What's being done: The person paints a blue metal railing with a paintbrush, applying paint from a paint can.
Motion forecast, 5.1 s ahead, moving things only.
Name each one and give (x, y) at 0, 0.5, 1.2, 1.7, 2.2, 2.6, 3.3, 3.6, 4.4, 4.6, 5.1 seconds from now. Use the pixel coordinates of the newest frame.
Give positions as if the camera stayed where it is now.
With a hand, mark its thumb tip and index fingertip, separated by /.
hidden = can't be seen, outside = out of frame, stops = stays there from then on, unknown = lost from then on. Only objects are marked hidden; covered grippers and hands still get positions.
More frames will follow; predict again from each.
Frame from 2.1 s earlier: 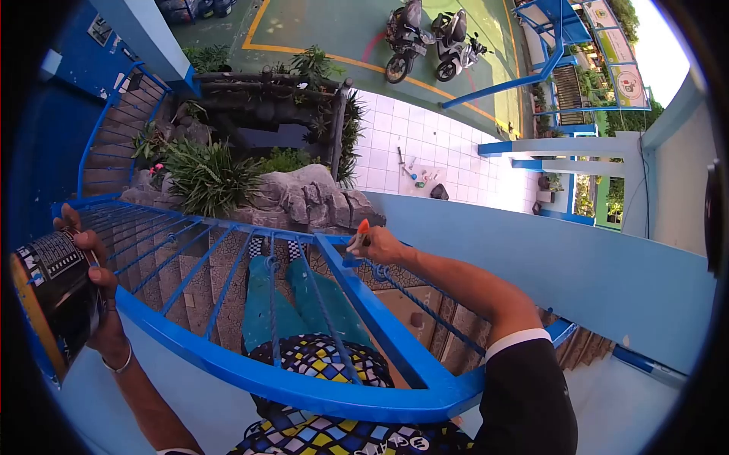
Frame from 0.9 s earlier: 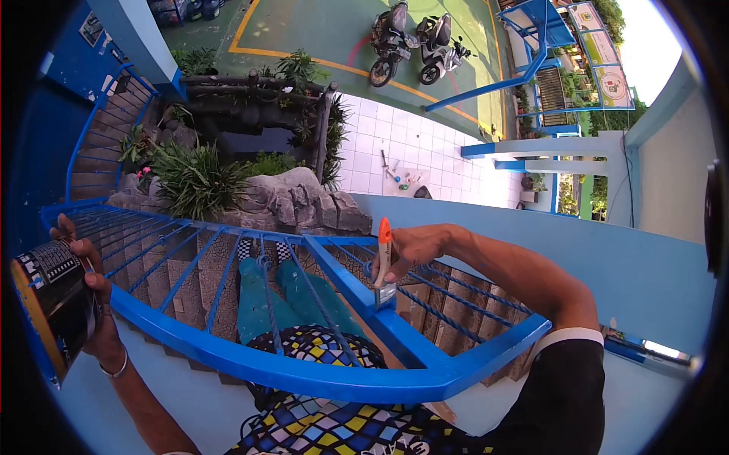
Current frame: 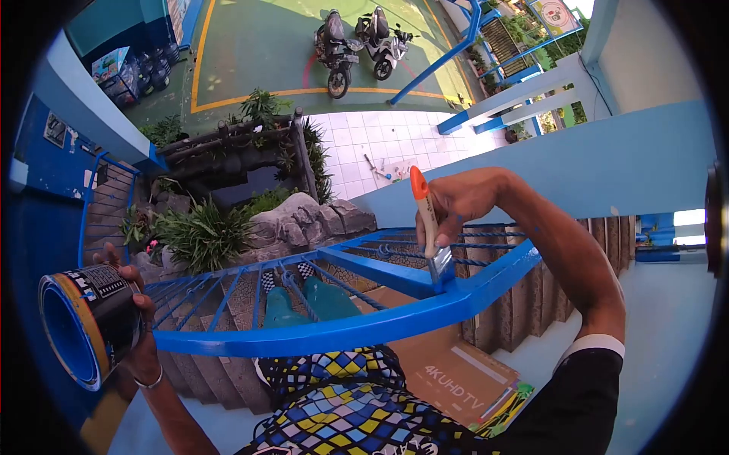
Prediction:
black can of blue paint: (91, 322) outside outside (347, 434) (345, 435) (339, 437) (340, 431) (345, 433) (328, 422) (325, 411) (321, 343)
paintbrush with orange-tipped handle: (431, 230) (593, 363) (475, 366) (481, 421) outside outside outside outside (446, 364) (437, 330) (387, 265)
left hand: (83, 316)/(95, 250) outside/(144, 392) outside/(360, 437) (325, 436)/(344, 414) (303, 434)/(329, 423) (298, 435)/(325, 421) (301, 428)/(330, 417) (308, 431)/(337, 420) (305, 415)/(331, 398) (310, 399)/(329, 381) (318, 334)/(325, 313)
right hand: (441, 252)/(420, 244) (610, 367)/(615, 330) (484, 364)/(479, 359) (486, 423)/(490, 408) outside outside outside outside (458, 359)/(451, 363) (443, 326)/(439, 331) (391, 262)/(389, 264)

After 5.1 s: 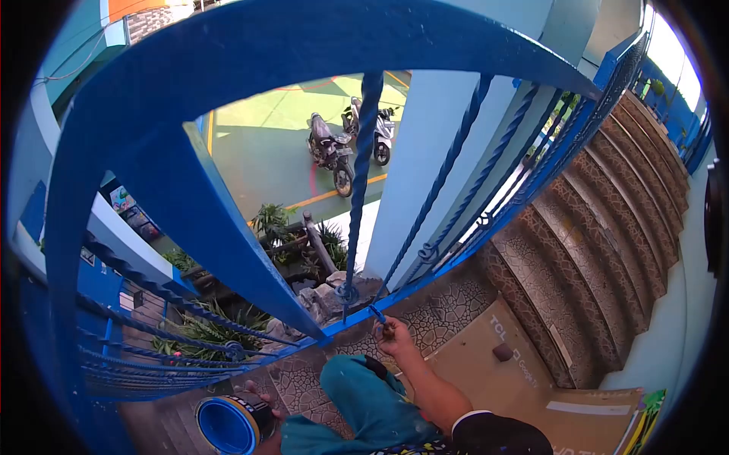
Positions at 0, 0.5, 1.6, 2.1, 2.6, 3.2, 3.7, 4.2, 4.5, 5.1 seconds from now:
black can of blue paint: (235, 423) (262, 415) (264, 433) (262, 431) (260, 413) (254, 425) (259, 436) (265, 447) (266, 448) (262, 438)
paintbrush with orange-tipped handle: (383, 322) (347, 295) (279, 280) (308, 287) (307, 292) (306, 301) (306, 307) (304, 322) (307, 323) (307, 305)
left hand: (228, 408)/(241, 380) (255, 409)/(254, 381) (264, 428)/(252, 406) (261, 425)/(249, 404) (259, 413)/(249, 388) (249, 426)/(239, 400) (252, 438)/(241, 416) (257, 444)/(246, 429) (259, 445)/(246, 429) (258, 440)/(246, 416)
right hand: (387, 316)/(384, 320) (351, 293)/(348, 296) (277, 264)/(275, 268) (305, 294)/(307, 289) (305, 295)/(303, 297) (306, 306)/(304, 305) (304, 310)/(308, 310) (301, 317)/(304, 318) (304, 318)/(306, 319) (310, 317)/(309, 313)

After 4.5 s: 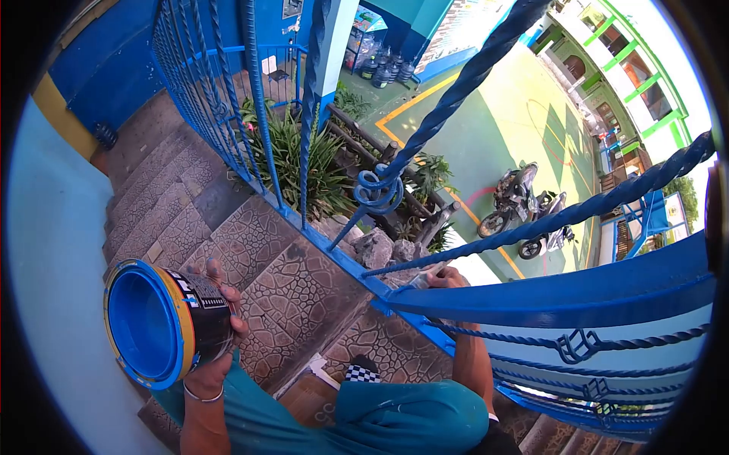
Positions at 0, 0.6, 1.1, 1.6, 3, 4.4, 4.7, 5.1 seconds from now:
black can of blue paint: (167, 324) (182, 315) (186, 329) (201, 351) (193, 300) (198, 300) (199, 293) (210, 289)
paintbrush with orange-tipped handle: (419, 281) (436, 268) (440, 266) (444, 263) (443, 279) (435, 272) (455, 269) (503, 258)
left hand: (165, 305)/(188, 266) (173, 310)/(216, 259) (193, 326)/(230, 268) (215, 340)/(258, 292) (197, 294)/(247, 245) (212, 295)/(252, 247) (204, 289)/(248, 244) (205, 288)/(254, 238)
right hand: (426, 275)/(424, 277) (422, 280)/(423, 275) (433, 271)/(433, 263) (434, 275)/(433, 275) (438, 273)/(438, 278) (430, 275)/(434, 273) (444, 276)/(444, 272) (485, 270)/(478, 269)

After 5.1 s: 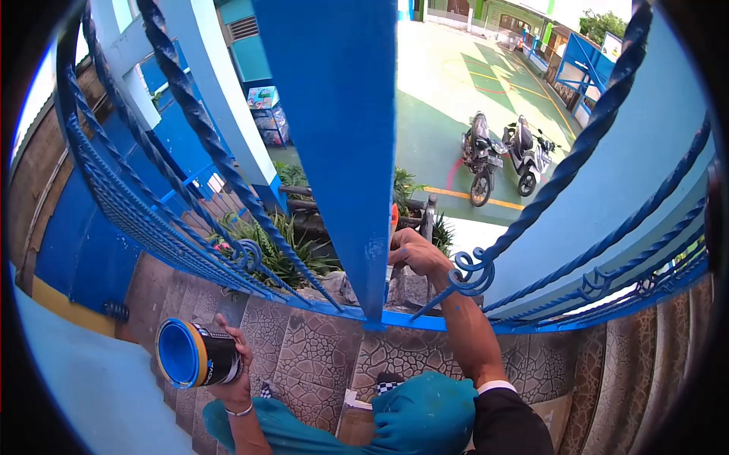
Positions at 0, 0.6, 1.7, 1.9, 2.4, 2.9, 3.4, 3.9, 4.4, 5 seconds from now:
black can of blue paint: (198, 354) (194, 356) (196, 354) (194, 354) (188, 347) (134, 344) hidden hidden hidden hidden
paintbrush with orange-tipped handle: (393, 237) (384, 262) (388, 260) (380, 263) (390, 207) (427, 195) (460, 216) (494, 239) (503, 254) (536, 271)
left hand: (193, 352)/(212, 318) (184, 352)/(196, 326) (187, 354)/(200, 322) (185, 355)/(198, 324) (178, 346)/(192, 316) (127, 329)/(142, 301) unknown
right hand: (379, 256)/(378, 258) (382, 257)/(378, 262) (380, 269)/(385, 270) (374, 270)/(378, 269) (403, 220)/(389, 211) (440, 195)/(432, 185) (459, 169)/(455, 172) (477, 229)/(476, 236) (491, 236)/(496, 248) (526, 261)/(532, 263)

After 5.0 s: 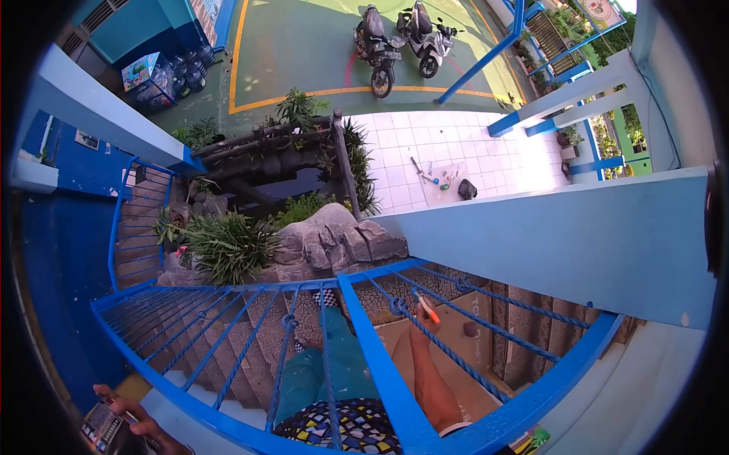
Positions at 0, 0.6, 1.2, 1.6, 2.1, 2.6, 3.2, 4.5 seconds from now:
black can of blue paint: (112, 435) (110, 445) outside outside outside outside outside outside
paintbrush with orange-tipped handle: (425, 306) (397, 331) (362, 282) (371, 266) (369, 281) (366, 281) (395, 305) (403, 422)
left hand: (115, 433)/(104, 394) (113, 444)/(96, 395) (120, 449)/(103, 408) (123, 449)/(106, 408) outside/(107, 409) outside/(107, 414) outside/(114, 428) outside
right hand: (419, 305)/(424, 298) (386, 334)/(388, 323) (354, 285)/(356, 282) (362, 271)/(369, 271) (365, 284)/(373, 284) (361, 284)/(369, 283) (386, 307)/(388, 292) (407, 420)/(405, 421)

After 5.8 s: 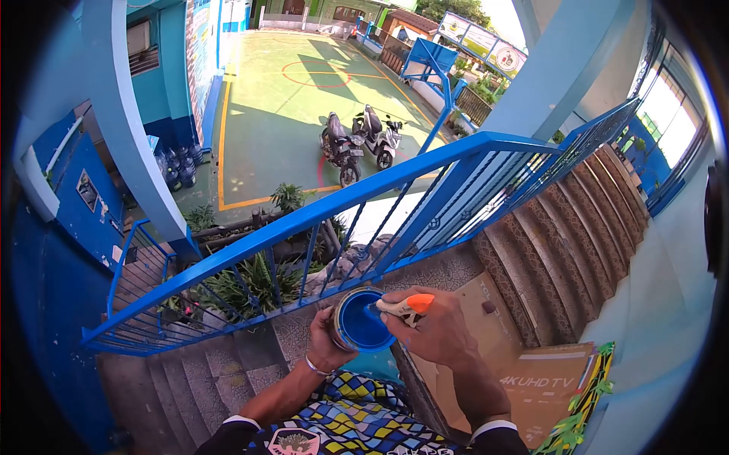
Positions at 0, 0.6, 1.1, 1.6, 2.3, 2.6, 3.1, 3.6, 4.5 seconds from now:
black can of blue paint: (363, 321) (352, 317) (352, 306) (356, 296) (304, 318) (284, 328) (301, 332) (325, 318) (345, 302)
paintbrush with orange-tipped handle: (396, 308) (395, 295) (422, 280) (423, 264) (321, 305) (296, 316) (313, 321) (353, 296) (447, 206)
left hand: (331, 308)/(357, 303) (316, 303)/(344, 298) (321, 293)/(347, 289) (330, 282)/(360, 277) (283, 316)/(296, 308) (268, 334)/(276, 324) (286, 340)/(298, 324) (321, 325)/(327, 310) (327, 302)/(343, 296)
right hand: (388, 318)/(388, 299) (383, 304)/(387, 288) (410, 283)/(414, 271) (417, 266)/(420, 257) (318, 308)/(320, 299) (295, 323)/(294, 310) (313, 327)/(309, 317) (352, 301)/(350, 294) (451, 205)/(443, 202)

